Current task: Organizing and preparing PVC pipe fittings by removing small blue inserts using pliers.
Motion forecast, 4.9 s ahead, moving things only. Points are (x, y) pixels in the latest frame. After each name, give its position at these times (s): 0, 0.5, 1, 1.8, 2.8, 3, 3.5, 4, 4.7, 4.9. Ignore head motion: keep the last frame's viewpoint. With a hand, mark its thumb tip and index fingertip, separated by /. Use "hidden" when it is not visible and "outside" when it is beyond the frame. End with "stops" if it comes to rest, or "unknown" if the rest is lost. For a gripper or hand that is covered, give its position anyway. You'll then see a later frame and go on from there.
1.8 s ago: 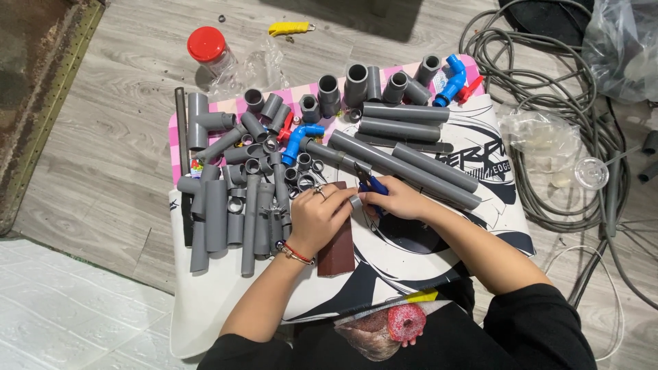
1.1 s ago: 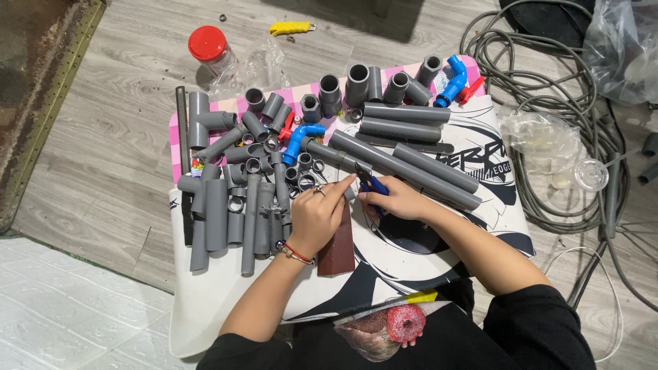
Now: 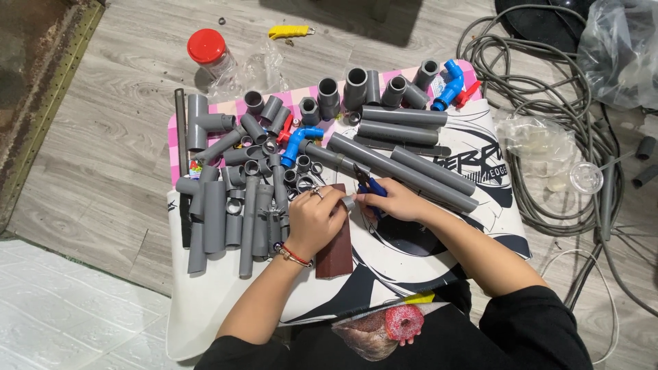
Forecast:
small gray PVC ring fitting: (349, 202) (345, 204) (342, 203) (341, 195) (320, 189) (321, 189) (323, 188) (323, 184) (318, 185) (316, 185)
left hand: (341, 200)/(345, 198) (343, 201)/(341, 204) (344, 199)/(343, 198) (341, 197)/(342, 193) (333, 194)/(326, 189) (327, 184)/(324, 185) (325, 195)/(324, 167) (325, 180)/(327, 161) (318, 175)/(330, 182) (323, 176)/(329, 180)

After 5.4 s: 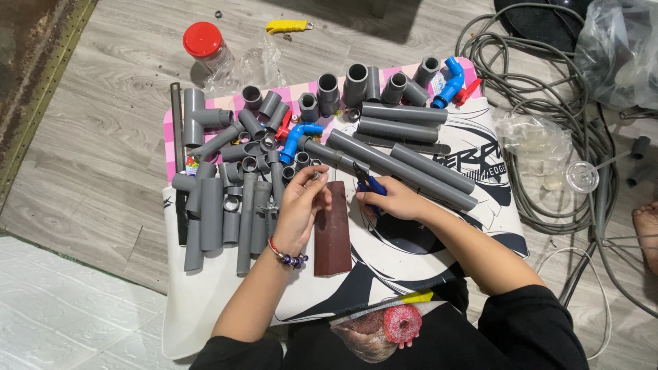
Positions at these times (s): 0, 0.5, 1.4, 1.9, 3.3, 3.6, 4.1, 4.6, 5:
blue-handled pliers: (371, 185) (371, 185) (367, 205) (362, 206) (363, 202) (364, 202) (362, 201) (359, 199) (355, 198)
small gray PVC ring fitting: (317, 176) (322, 179) (331, 186) (337, 193) (337, 191) (339, 192) (338, 190) stops
left hand: (323, 175)/(326, 169) (326, 181)/(327, 181) (327, 182)/(328, 188) (339, 196)/(334, 191) (338, 192)/(338, 187) (339, 194)/(341, 189) (340, 193)/(340, 188) (341, 190)/(334, 192) (337, 187)/(332, 190)
right hand: (358, 195)/(363, 209) (358, 197)/(363, 209) (355, 215)/(349, 210) (354, 213)/(349, 211) (355, 212)/(353, 213) (355, 212)/(352, 212) (354, 210)/(353, 212) (350, 207)/(354, 208) (346, 208)/(355, 210)

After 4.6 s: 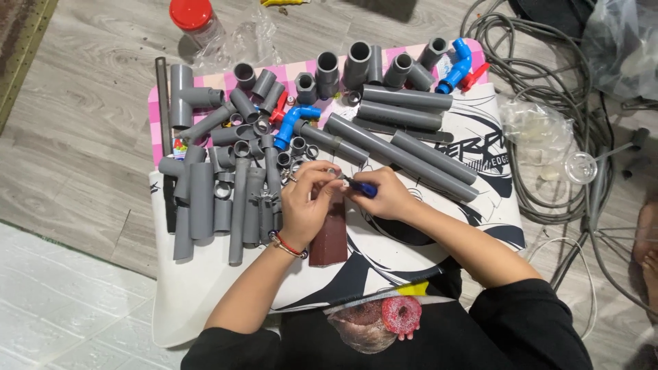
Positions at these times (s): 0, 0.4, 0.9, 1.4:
left hand: (343, 179)/(335, 181) (339, 175)/(333, 178) (340, 174)/(334, 181) (347, 188)/(343, 199)

